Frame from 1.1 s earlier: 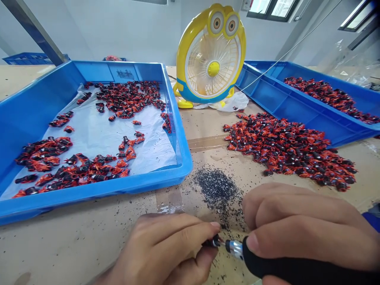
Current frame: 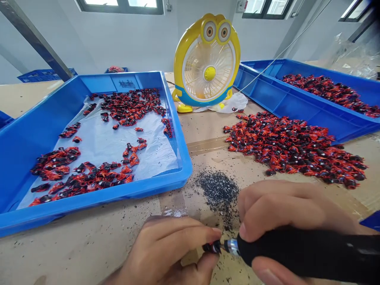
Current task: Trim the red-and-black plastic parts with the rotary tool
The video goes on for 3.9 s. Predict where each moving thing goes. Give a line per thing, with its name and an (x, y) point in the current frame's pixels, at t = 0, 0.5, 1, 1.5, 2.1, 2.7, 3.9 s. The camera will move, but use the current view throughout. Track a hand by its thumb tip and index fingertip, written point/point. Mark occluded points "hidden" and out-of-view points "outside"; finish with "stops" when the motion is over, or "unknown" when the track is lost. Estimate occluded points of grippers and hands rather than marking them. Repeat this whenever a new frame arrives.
black rotary tool: (297, 253) (315, 235) (308, 242) (298, 257) (292, 259) (293, 260) (285, 243)
small red-and-black plastic part: (212, 247) (207, 229) (210, 231) (214, 235) (214, 238) (214, 238) (210, 230)
left hand: (212, 248)/(220, 236) (208, 231)/(215, 220) (210, 238)/(217, 220) (212, 245)/(216, 226) (219, 249)/(222, 226) (212, 244)/(215, 227) (207, 235)/(210, 222)
right hand: (245, 258)/(258, 254) (274, 244)/(279, 233) (286, 245)/(266, 234) (249, 284)/(255, 250) (241, 264)/(246, 243) (242, 265)/(245, 244) (235, 245)/(240, 232)

